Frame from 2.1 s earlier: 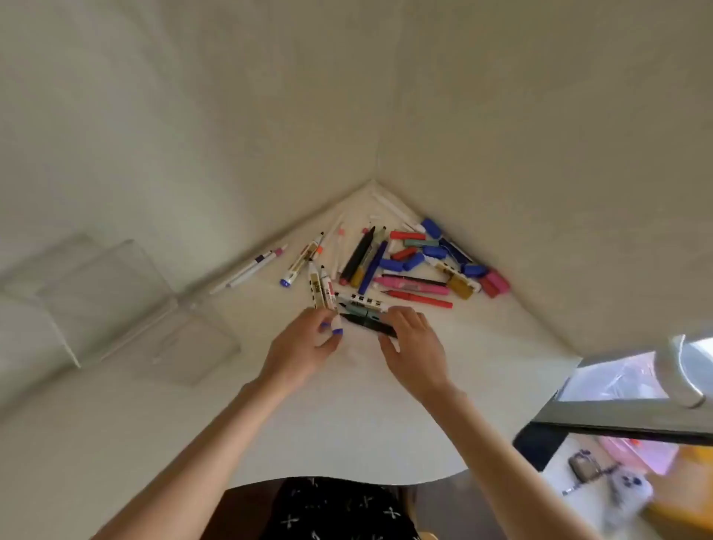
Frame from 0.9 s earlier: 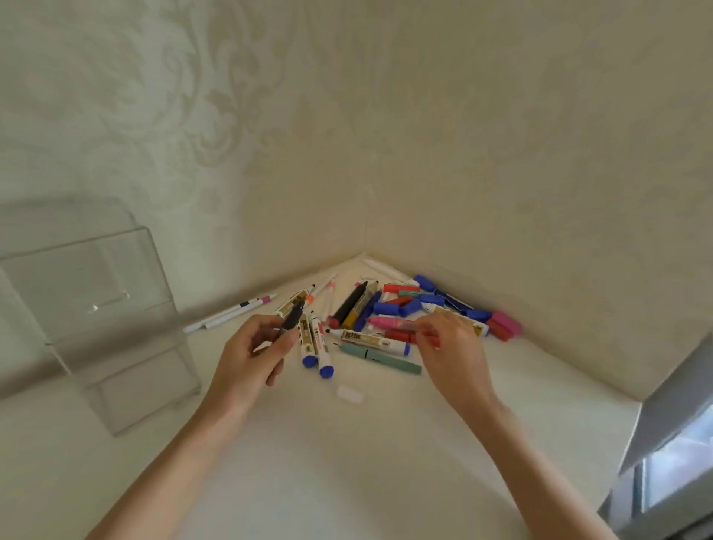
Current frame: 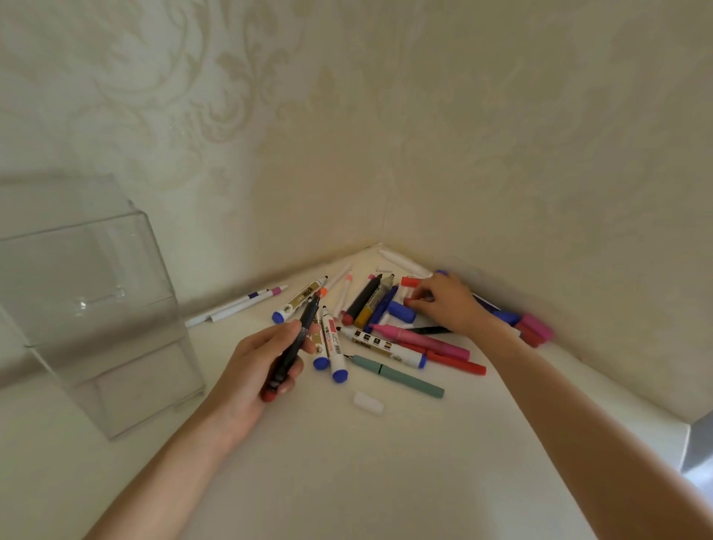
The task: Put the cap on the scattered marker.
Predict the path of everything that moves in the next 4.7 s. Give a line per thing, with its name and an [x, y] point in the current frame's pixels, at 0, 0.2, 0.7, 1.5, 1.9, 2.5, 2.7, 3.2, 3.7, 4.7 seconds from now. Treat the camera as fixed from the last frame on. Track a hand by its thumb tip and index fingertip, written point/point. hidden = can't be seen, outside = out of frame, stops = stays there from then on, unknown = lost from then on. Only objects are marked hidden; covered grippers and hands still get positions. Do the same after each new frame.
black marker with red end: [290, 349] [304, 331] [318, 348] [319, 379] [229, 408] [162, 424] stops
red marker cap: [416, 290] [415, 288] [398, 320] [370, 360] [267, 385] hidden hidden hidden [228, 395] [228, 395]
white whiteboard marker with blue end: [333, 345] [333, 345] [333, 345] [333, 345] [333, 345] [325, 320] [309, 307] [304, 316] [331, 330] [297, 372]
blue marker cap: [401, 312] [401, 312] [401, 312] [401, 312] hidden hidden hidden [404, 303] [393, 292] [343, 336]
left hand: [301, 321]/[318, 340] [310, 330]/[322, 324] [332, 357]/[339, 327] [351, 381]/[340, 369] [249, 404]/[251, 390] [276, 333]/[285, 333] [303, 303]/[315, 316] [298, 312]/[312, 309] [333, 335]/[338, 319] [308, 369]/[309, 366]
right hand: [406, 300]/[411, 301] [409, 294]/[407, 283] [382, 330]/[382, 310] [353, 371]/[347, 354] [366, 339]/[361, 321] [332, 323]/[350, 332] [322, 318]/[329, 322] [404, 304]/[401, 295] [402, 284]/[400, 284] [375, 293]/[367, 304]

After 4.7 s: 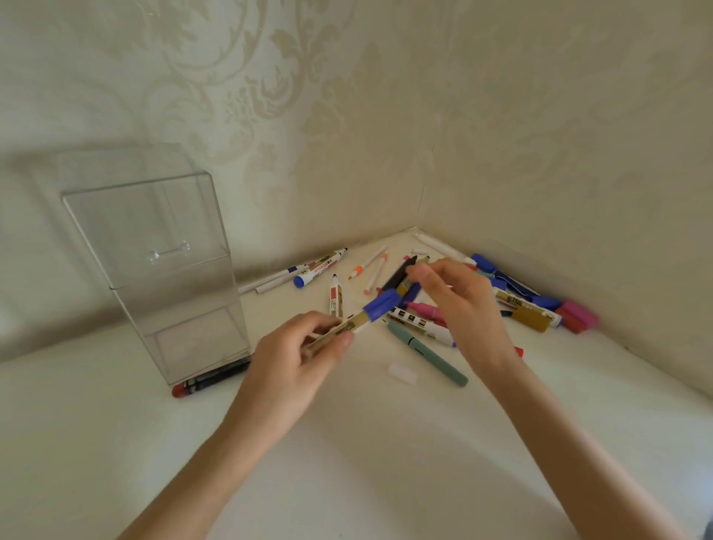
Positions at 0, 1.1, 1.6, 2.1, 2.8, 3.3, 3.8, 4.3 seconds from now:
white whiteboard marker with blue end: [340, 331] [257, 389] stops
blue marker cap: [382, 304] hidden hidden hidden hidden hidden [322, 347] [322, 347]
teal fountain pen: [428, 354] [396, 305] [377, 268] [395, 282] [383, 309] [383, 325] [327, 397] [315, 381]
teal pen cap: [471, 273] [471, 273] [459, 272] [450, 255] [447, 292] [431, 308] [349, 362] [339, 358]
red fountain pen: [502, 348] [502, 348] [502, 348] [502, 348] [502, 348] [502, 348] [502, 348] [472, 337]
left hand: [348, 332]/[349, 330] [397, 283]/[403, 284] [375, 276]/[378, 278] [389, 291]/[387, 278] [399, 310]/[403, 298] [402, 322]/[390, 319] [337, 373]/[333, 360] [315, 391]/[305, 368]
right hand: [414, 265]/[405, 276] [403, 317]/[393, 316] [465, 265]/[470, 263] [456, 264]/[450, 252] [435, 300]/[431, 282] [412, 310]/[418, 302] [490, 289]/[481, 291] [477, 331]/[482, 320]

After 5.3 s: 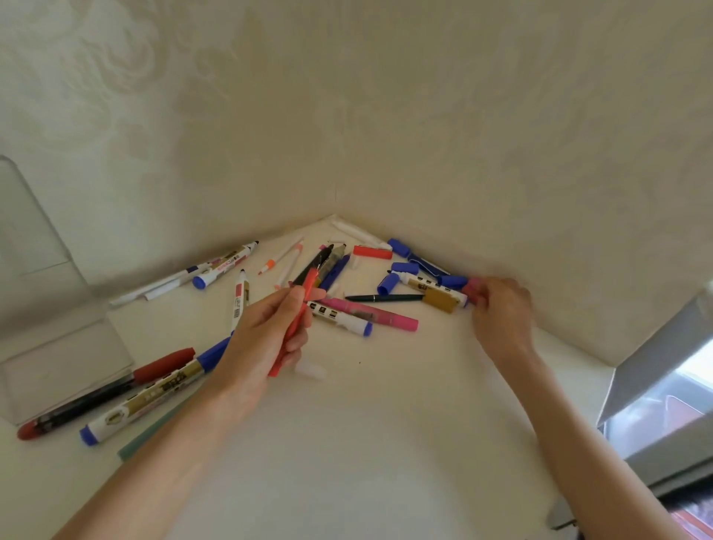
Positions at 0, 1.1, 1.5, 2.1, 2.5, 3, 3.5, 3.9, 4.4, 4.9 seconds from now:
red fountain pen: [293, 323] [208, 272] [218, 273] [243, 308] [242, 323] [254, 335] [206, 414] [210, 378] [131, 433] [131, 433]
bright red pen cap: [373, 252] [369, 251] [362, 234] [311, 285] [305, 301] [299, 315] [241, 390] [235, 364] [175, 405] [175, 405]
pink highlighter: [370, 313] [370, 313] [370, 313] [370, 313] [370, 313] [370, 313] [370, 313] [329, 338] [290, 345] [264, 338]
pink highlighter cap: [476, 286] hidden hidden [441, 336] [441, 336] [441, 336] [441, 336] [441, 336] [441, 336] [432, 317]
left hand: [302, 290]/[326, 295] [207, 281]/[228, 284] [220, 283]/[236, 287] [266, 314]/[277, 288] [276, 328]/[285, 303] [284, 341]/[266, 331] [223, 420]/[224, 396] [224, 375]/[220, 350] [304, 298]/[310, 291] [298, 308]/[298, 294]
right hand: [485, 299]/[472, 290] [389, 243]/[382, 240] [377, 234]/[377, 233] [341, 278]/[324, 279] [332, 290]/[314, 290] [315, 307]/[315, 296] [375, 305]/[374, 303] [349, 319]/[353, 310] [342, 316]/[335, 316] [423, 310]/[423, 306]

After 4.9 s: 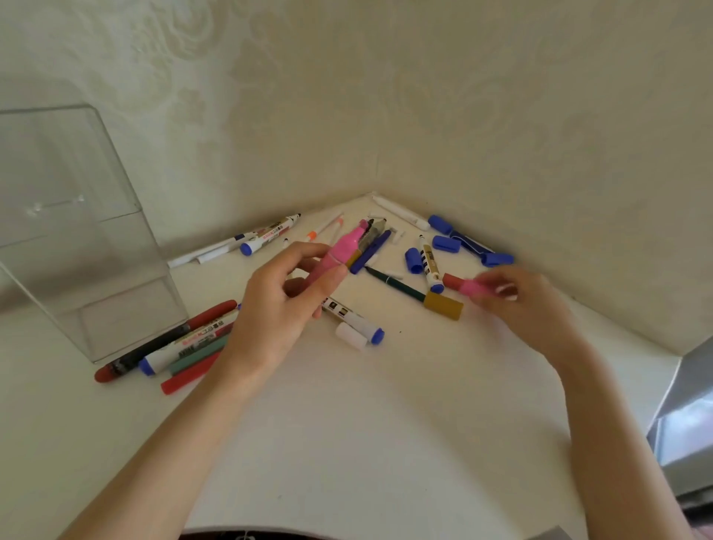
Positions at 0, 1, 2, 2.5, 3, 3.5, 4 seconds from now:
pink highlighter: [334, 258] [355, 319] [276, 367] [271, 348] hidden hidden hidden
pink highlighter cap: [477, 289] [408, 300] [318, 329] [300, 322] hidden hidden hidden
white whiteboard marker with blue end: [353, 321] [353, 321] [353, 321] [342, 268] [316, 235] [330, 254] [339, 269]
blue marker cap: [414, 261] [414, 261] [414, 261] [414, 261] [414, 261] [399, 232] [386, 230]
left hand: [346, 267]/[345, 254] [370, 321]/[366, 310] [296, 368]/[292, 343] [294, 325]/[290, 311] [326, 242]/[330, 267] [347, 262]/[342, 253] [358, 273]/[355, 278]
right hand: [467, 283]/[467, 280] [398, 310]/[397, 286] [363, 308]/[364, 303] [363, 281]/[362, 285] [407, 240]/[411, 230] [407, 214]/[405, 211] [395, 220]/[393, 214]

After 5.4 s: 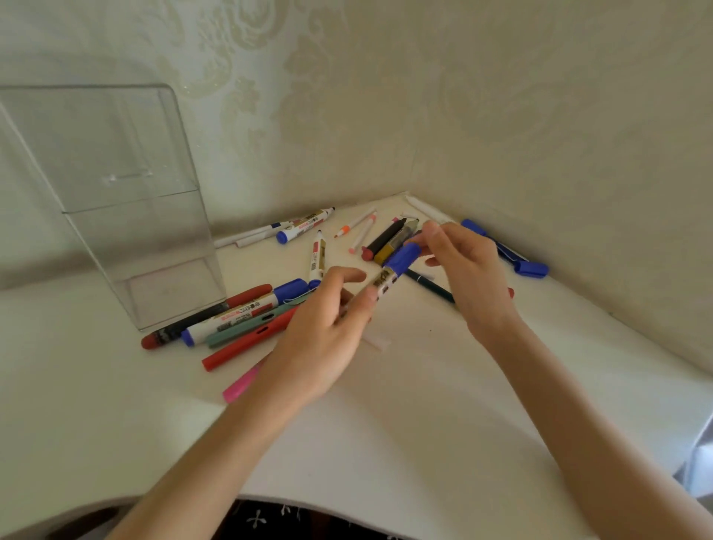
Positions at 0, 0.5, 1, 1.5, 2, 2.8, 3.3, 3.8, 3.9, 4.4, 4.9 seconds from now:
white whiteboard marker with blue end: [379, 285] [310, 345] [335, 319] [310, 344] stops
blue marker cap: [403, 257] [343, 315] [362, 306] stops
small white cap: [375, 340] [387, 332] [449, 291] [417, 253] [387, 217] [399, 220] [389, 230] [419, 251] [439, 276] [383, 310] [383, 310]
slim white marker: [428, 209] [428, 209] [428, 209] [416, 198] [372, 220] [344, 242] [348, 255] [375, 278] [396, 318] [333, 349] [333, 349]
thin dark green pen: [430, 285] [430, 285] [430, 285] [430, 285] [430, 285] [430, 285] [430, 285] [430, 285] [430, 285] [430, 285] [431, 270]
mustard yellow marker cap: [477, 309] [477, 309] [477, 309] [477, 309] [477, 309] [477, 309] [477, 309] [477, 309] [474, 308] [461, 305] [489, 285]
left hand: [376, 286]/[376, 281] [315, 372]/[316, 346] [320, 357]/[319, 337] [323, 270]/[327, 259] [345, 209]/[357, 212] [362, 249]/[373, 231] [365, 261]/[355, 256] [382, 263]/[379, 254] [358, 251]/[355, 252] [335, 261]/[341, 263] [335, 260]/[343, 258]
right hand: [426, 226]/[411, 244] [377, 329]/[380, 314] [438, 295]/[442, 293] [435, 201]/[439, 192] [378, 237]/[389, 226] [408, 221]/[405, 215] [387, 235]/[392, 221] [419, 249]/[426, 242] [434, 275]/[439, 269] [458, 275]/[462, 272] [470, 275]/[467, 268]

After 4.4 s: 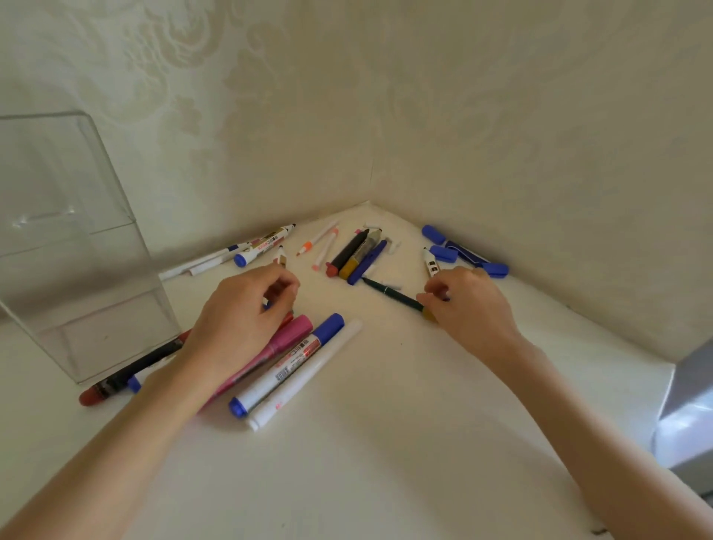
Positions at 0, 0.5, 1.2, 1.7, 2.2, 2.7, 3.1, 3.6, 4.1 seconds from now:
thin dark green pen: [393, 294] [395, 284] [386, 273] [301, 272] [232, 248] [235, 250] [236, 250] [246, 248] [264, 243]
mustard yellow marker cap: [429, 314] [454, 292] [444, 275] [377, 321] hidden hidden hidden hidden hidden
grey marker with mustard end: [360, 254] [360, 254] [360, 254] [360, 254] [360, 254] [322, 249] [325, 244] [326, 255] [299, 258]
left hand: [296, 283]/[302, 284] [296, 283]/[304, 278] [297, 283]/[307, 277] [295, 260]/[316, 263] [249, 251]/[253, 259] [257, 257]/[257, 270] [268, 258]/[264, 267] [245, 273]/[238, 239] [299, 257]/[302, 253]
right hand: [423, 284]/[427, 280] [435, 284]/[431, 277] [422, 272]/[416, 270] [341, 317]/[331, 305] [341, 230]/[345, 238] [343, 243]/[343, 240] [338, 245]/[341, 220] [337, 256]/[335, 248] [316, 260]/[307, 256]

